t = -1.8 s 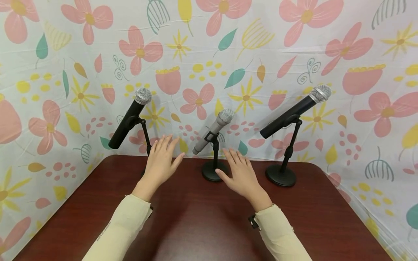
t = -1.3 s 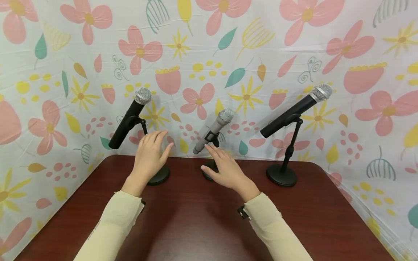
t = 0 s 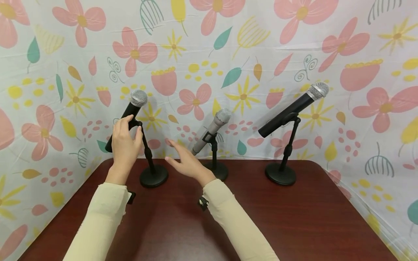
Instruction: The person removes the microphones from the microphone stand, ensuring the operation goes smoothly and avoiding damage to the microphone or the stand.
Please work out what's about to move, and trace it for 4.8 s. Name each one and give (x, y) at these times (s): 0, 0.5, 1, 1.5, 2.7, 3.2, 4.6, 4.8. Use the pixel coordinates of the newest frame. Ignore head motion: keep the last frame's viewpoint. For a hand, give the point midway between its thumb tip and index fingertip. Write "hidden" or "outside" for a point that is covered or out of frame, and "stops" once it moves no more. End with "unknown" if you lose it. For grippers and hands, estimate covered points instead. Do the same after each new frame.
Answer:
black microphone with silver grille: (127, 120) (127, 120) (127, 120) (128, 117) (130, 121) (134, 120) (150, 117) (154, 119)
black telescopic microphone stand with ring clip: (148, 153) (148, 153) (148, 153) (148, 153) (151, 154) (155, 155) (172, 156) (178, 158)
left hand: (143, 121) (140, 112) (137, 108) (138, 110) (142, 112) (148, 109) (163, 109) (168, 110)
right hand: (173, 149) (164, 146) (160, 146) (155, 148) (156, 153) (160, 154) (178, 157) (183, 158)

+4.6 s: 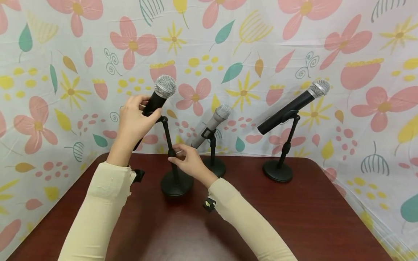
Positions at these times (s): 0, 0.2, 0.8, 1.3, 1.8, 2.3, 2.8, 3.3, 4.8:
black microphone with silver grille: (150, 112) (154, 114) (164, 115) (166, 113) (156, 119) (157, 141) (155, 157) (156, 176) (158, 213)
black telescopic microphone stand with ring clip: (171, 152) (177, 154) (189, 155) (191, 154) (196, 155) (196, 157) (196, 156) (194, 156) (191, 153)
left hand: (162, 104) (168, 106) (177, 105) (173, 100) (163, 108) (164, 124) (162, 139) (164, 157) (169, 197)
right hand: (176, 153) (182, 154) (194, 155) (197, 156) (199, 157) (200, 158) (200, 158) (199, 157) (196, 154)

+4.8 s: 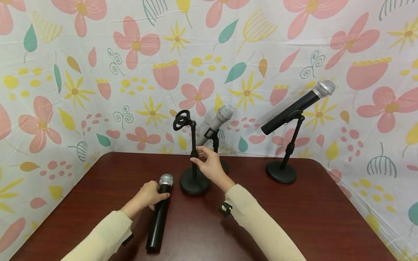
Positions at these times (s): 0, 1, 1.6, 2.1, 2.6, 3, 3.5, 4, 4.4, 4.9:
black telescopic microphone stand with ring clip: (194, 153) (184, 146) (179, 146) (176, 146) stops
left hand: (171, 197) (172, 198) (172, 198) (173, 197) (172, 197) (170, 186) (162, 122) (175, 109) (176, 110) (176, 112)
right hand: (198, 154) (189, 146) (183, 145) stops

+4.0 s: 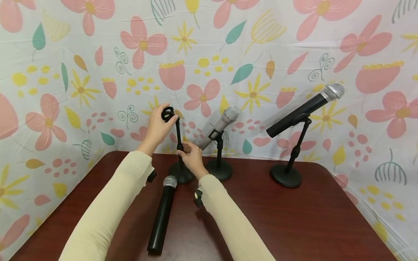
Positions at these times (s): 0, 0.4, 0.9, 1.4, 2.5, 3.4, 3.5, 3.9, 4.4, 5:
black telescopic microphone stand with ring clip: (180, 146) (180, 147) (180, 147) (180, 147) (182, 147) (182, 149) (184, 152) (183, 151) (184, 154) (182, 149)
right hand: (186, 146) (186, 146) (185, 146) (185, 147) (186, 146) (186, 147) (186, 146) (186, 147) (191, 150) (205, 149)

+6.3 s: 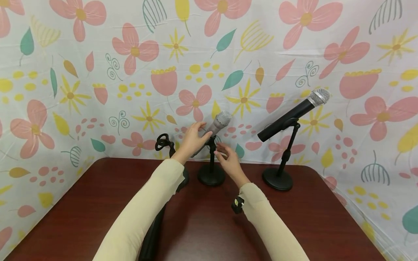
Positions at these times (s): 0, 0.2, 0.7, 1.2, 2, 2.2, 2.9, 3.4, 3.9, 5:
silver microphone: (211, 133) (211, 133) (211, 133) (209, 135) (205, 135) (204, 134) (201, 135) (200, 133) (202, 130) (199, 124)
left hand: (216, 128) (219, 128) (221, 130) (221, 132) (216, 129) (216, 129) (214, 127) (212, 124) (213, 122) (207, 116)
right hand: (223, 147) (221, 147) (220, 148) (219, 150) (216, 150) stops

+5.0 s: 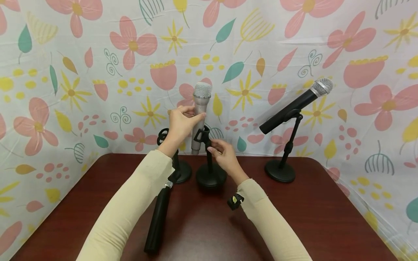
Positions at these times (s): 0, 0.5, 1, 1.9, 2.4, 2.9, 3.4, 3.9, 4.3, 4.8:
silver microphone: (199, 119) (197, 118) (194, 120) (189, 125) (189, 149) (187, 162) (184, 183) (181, 198) (180, 205) (179, 210)
left hand: (208, 110) (204, 111) (201, 113) (196, 116) (197, 134) (195, 148) (194, 168) (193, 182) (192, 189) (191, 194)

